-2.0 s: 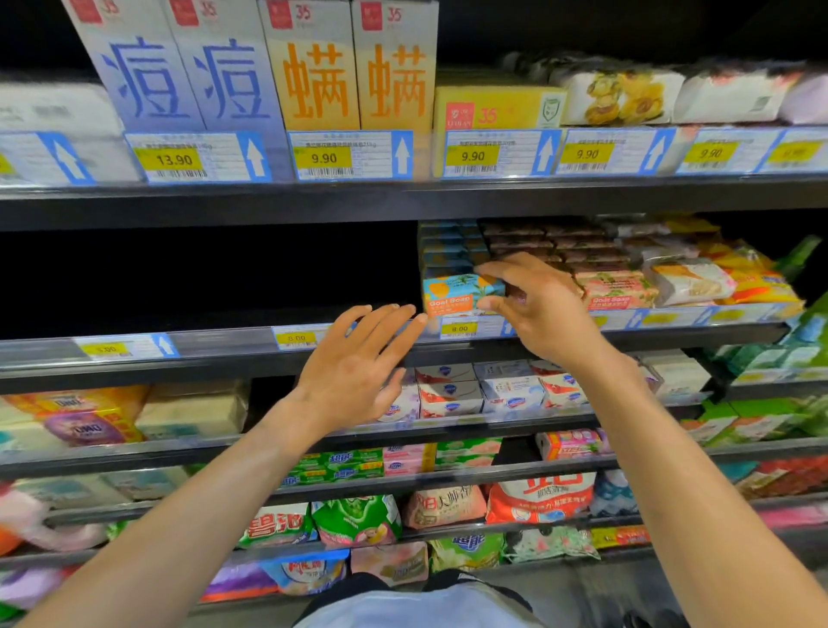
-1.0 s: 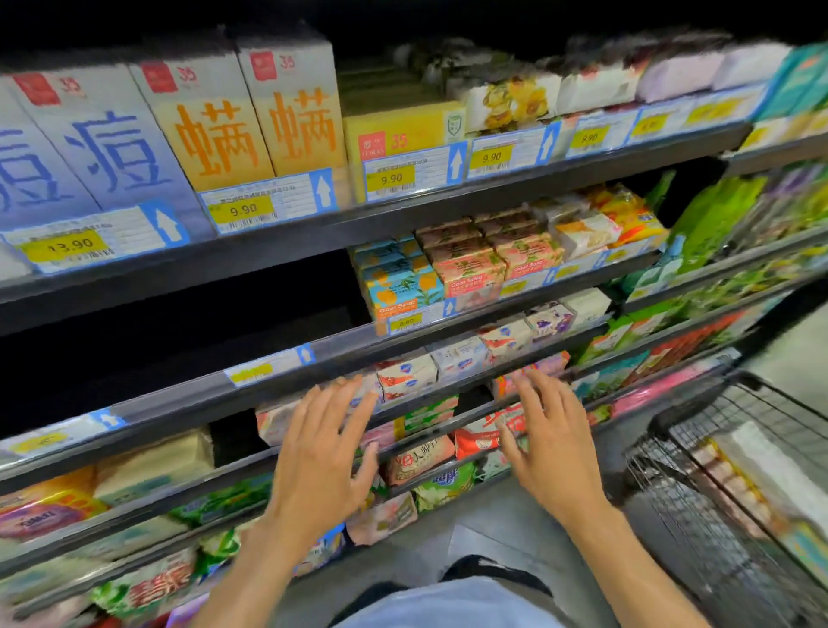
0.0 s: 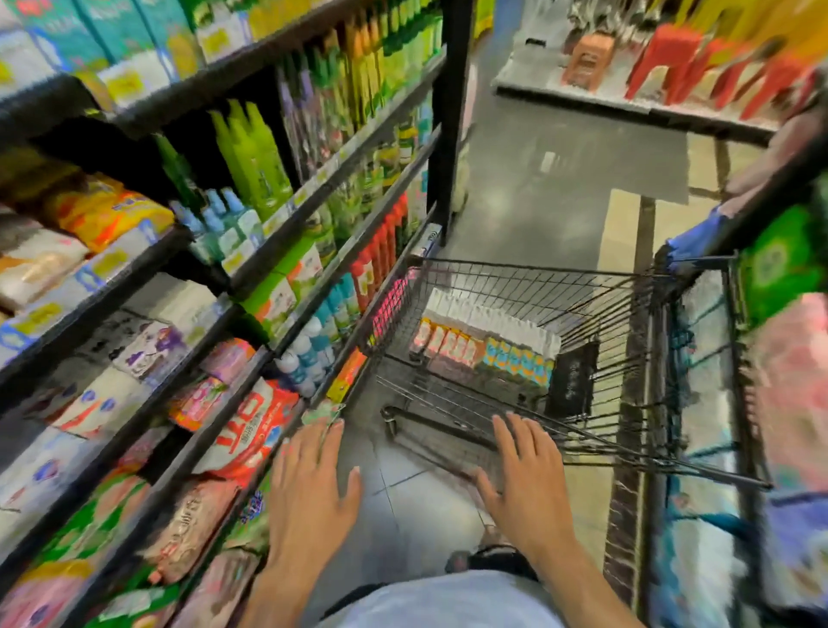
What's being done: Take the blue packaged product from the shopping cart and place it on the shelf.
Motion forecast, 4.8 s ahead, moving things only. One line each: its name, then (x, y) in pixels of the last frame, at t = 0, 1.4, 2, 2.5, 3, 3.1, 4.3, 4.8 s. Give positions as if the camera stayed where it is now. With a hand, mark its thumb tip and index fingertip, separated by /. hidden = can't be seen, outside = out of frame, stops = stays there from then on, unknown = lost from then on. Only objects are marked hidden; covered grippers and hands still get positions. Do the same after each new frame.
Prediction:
blue and orange soap box: (490, 352) (490, 352) (490, 352) (487, 349) (476, 343) (473, 338) (389, 300) (306, 398)
blue and orange soap box: (502, 356) (502, 356) (502, 356) (501, 356) (507, 337) (508, 332) (456, 289) (391, 334)
left hand: (354, 472)/(337, 432) (489, 319)/(486, 303) (495, 350)/(487, 346) (497, 350)/(483, 347) (477, 340)/(478, 340) (471, 331)/(473, 330) (399, 297)/(377, 295) (322, 389)/(290, 396)
right hand: (475, 467)/(498, 425) (516, 336)/(539, 324) (501, 365)/(515, 345) (497, 365)/(508, 347) (494, 339)/(512, 331) (495, 339)/(516, 324) (463, 291)/(464, 279) (394, 340)/(391, 324)

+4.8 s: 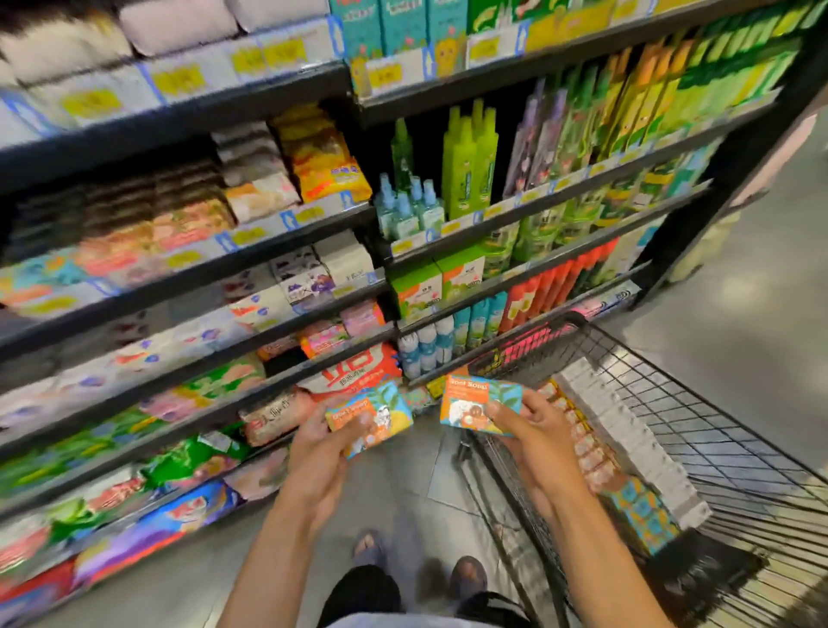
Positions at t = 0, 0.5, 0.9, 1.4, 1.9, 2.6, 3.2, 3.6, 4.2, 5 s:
blue and orange soap box: (369, 416) (100, 469) outside outside outside outside outside outside outside outside
blue and orange soap box: (481, 405) (218, 427) (13, 445) outside outside (12, 383) (22, 386) outside outside outside
left hand: (381, 422)/(360, 402) (103, 479)/(107, 456) outside outside outside outside outside outside outside outside
right hand: (479, 416)/(489, 393) (233, 431)/(245, 409) (42, 451)/(66, 410) (10, 408)/(34, 370) (7, 363)/(29, 335) (49, 382)/(64, 351) (59, 384)/(81, 350) (28, 368)/(49, 334) outside (6, 314)/(11, 272)

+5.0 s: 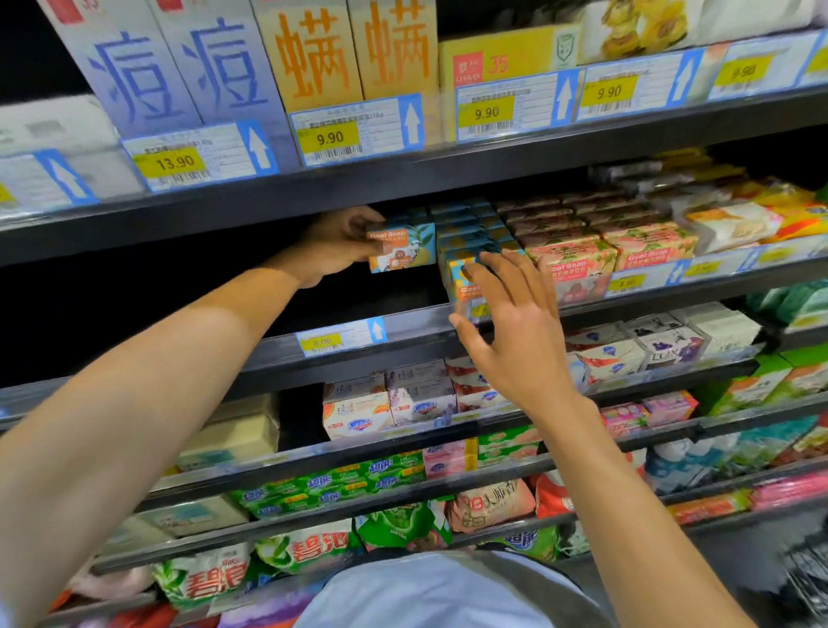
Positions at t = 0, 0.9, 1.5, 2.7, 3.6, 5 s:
left hand: (383, 251)/(382, 225) (379, 253)/(378, 225) (382, 256)/(379, 228) (625, 580)/(602, 469) outside outside
right hand: (458, 308)/(474, 265) (461, 310)/(473, 265) (463, 312)/(473, 265) (801, 625)/outside outside outside

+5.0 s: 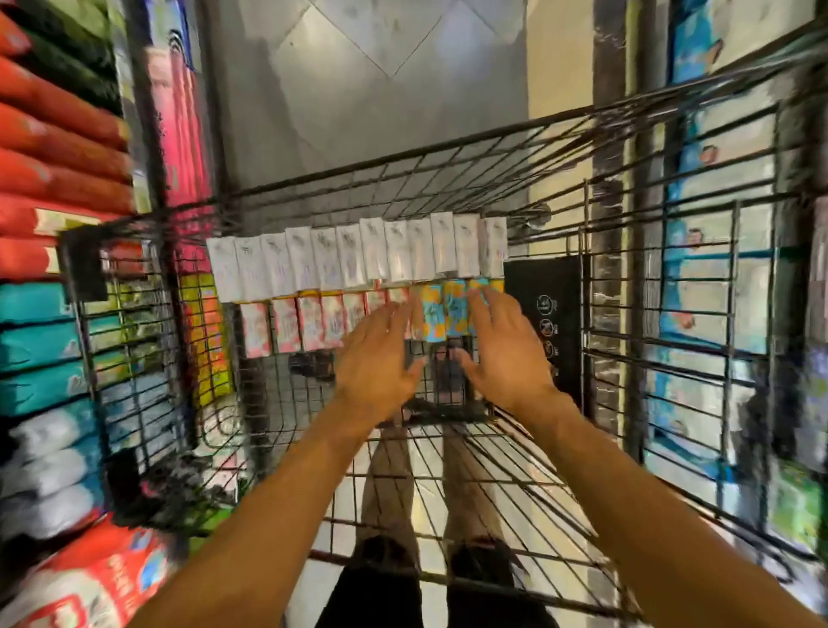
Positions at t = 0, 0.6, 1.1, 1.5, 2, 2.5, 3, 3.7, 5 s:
blue and orange soap box: (433, 312) (423, 319) (281, 376) outside outside outside hidden hidden hidden
blue and orange soap box: (455, 307) (449, 313) (403, 358) (289, 551) outside outside hidden hidden hidden
left hand: (423, 361)/(404, 302) (432, 339)/(411, 292) (282, 388)/(286, 326) (10, 591)/(12, 584) outside unknown
right hand: (459, 357)/(475, 295) (451, 356)/(458, 285) (363, 397)/(409, 308) (216, 619)/(300, 466) outside unknown

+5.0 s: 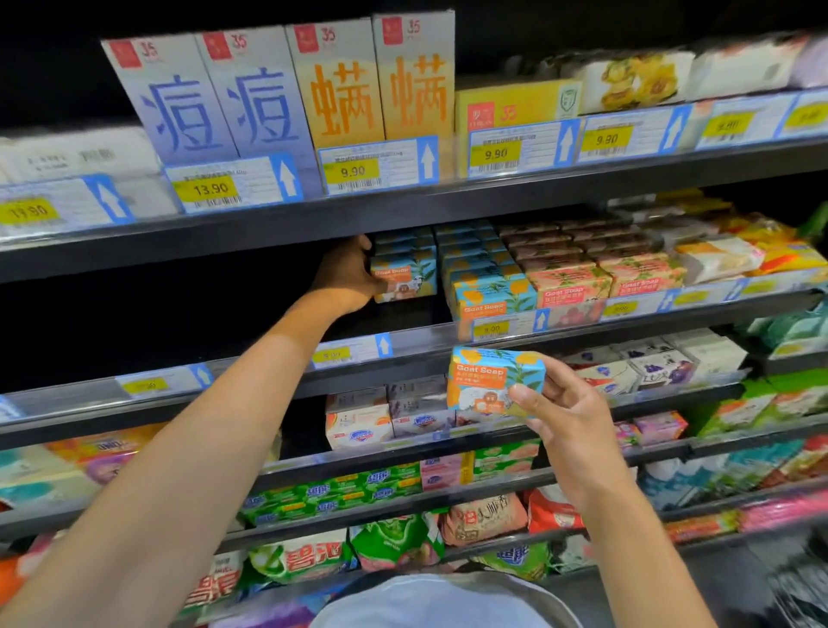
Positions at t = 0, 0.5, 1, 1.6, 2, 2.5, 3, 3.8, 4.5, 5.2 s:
blue and orange soap box: (495, 382) (491, 381) (443, 338) (402, 291) (410, 291) (411, 288) (407, 292) (407, 292) hidden hidden
left hand: (389, 287)/(369, 252) (396, 291)/(378, 254) (422, 348)/(419, 312) (380, 298)/(380, 268) (393, 310)/(385, 279) (392, 304)/(381, 273) (390, 364)/(384, 328) outside/(558, 581) outside outside
right hand: (514, 389)/(517, 358) (508, 390)/(511, 360) (460, 342)/(470, 313) (482, 340)/(486, 303) (472, 346)/(474, 299) (473, 346)/(473, 298) (521, 371)/(515, 327) outside outside unknown

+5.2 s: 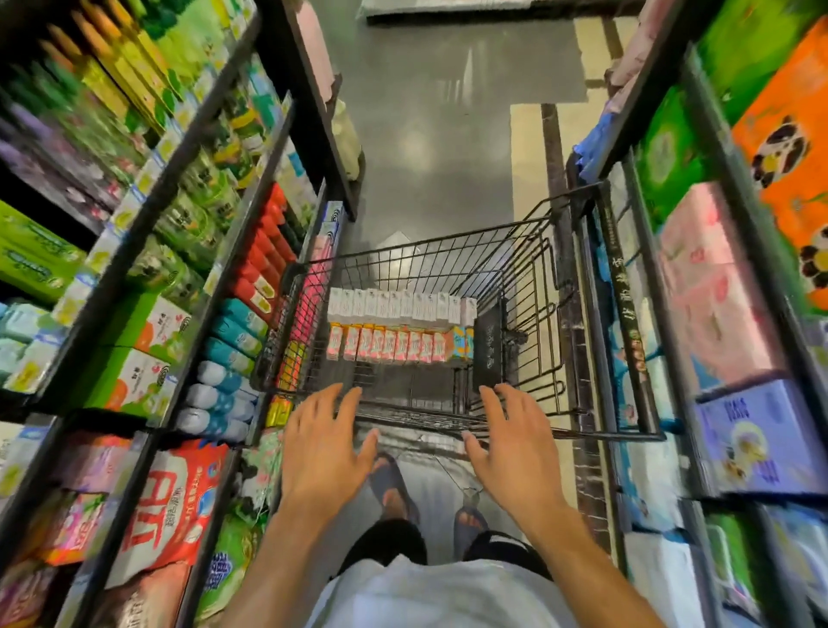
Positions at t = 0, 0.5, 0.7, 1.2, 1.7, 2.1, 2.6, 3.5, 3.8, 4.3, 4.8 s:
blue and orange soap box: (458, 343) (458, 343) (458, 343) (458, 343) (458, 343) (459, 345) (408, 331) (376, 312) (365, 303) (326, 289) (275, 327)
blue and orange soap box: (470, 343) (470, 343) (470, 343) (470, 343) (470, 343) (470, 343) (455, 337) (424, 325) (403, 295) (384, 277) (344, 291)
left hand: (376, 429)/(354, 390) (355, 333)/(347, 305) (353, 313)/(350, 295) (416, 331)/(416, 311) (452, 356)/(461, 327) (452, 364)/(463, 334) (420, 341)/(412, 318) (375, 319)/(380, 297) (362, 303)/(365, 288) (327, 286)/(329, 267) (283, 326)/(267, 308)
right hand: (466, 432)/(487, 390) (424, 347)/(448, 318) (425, 324)/(451, 307) (447, 321)/(468, 307) (466, 335)/(483, 323) (462, 333)/(476, 320) (469, 348)/(467, 326) (416, 329)/(432, 317) (399, 291)/(413, 291) (387, 255)/(382, 282) (337, 301)/(343, 294)

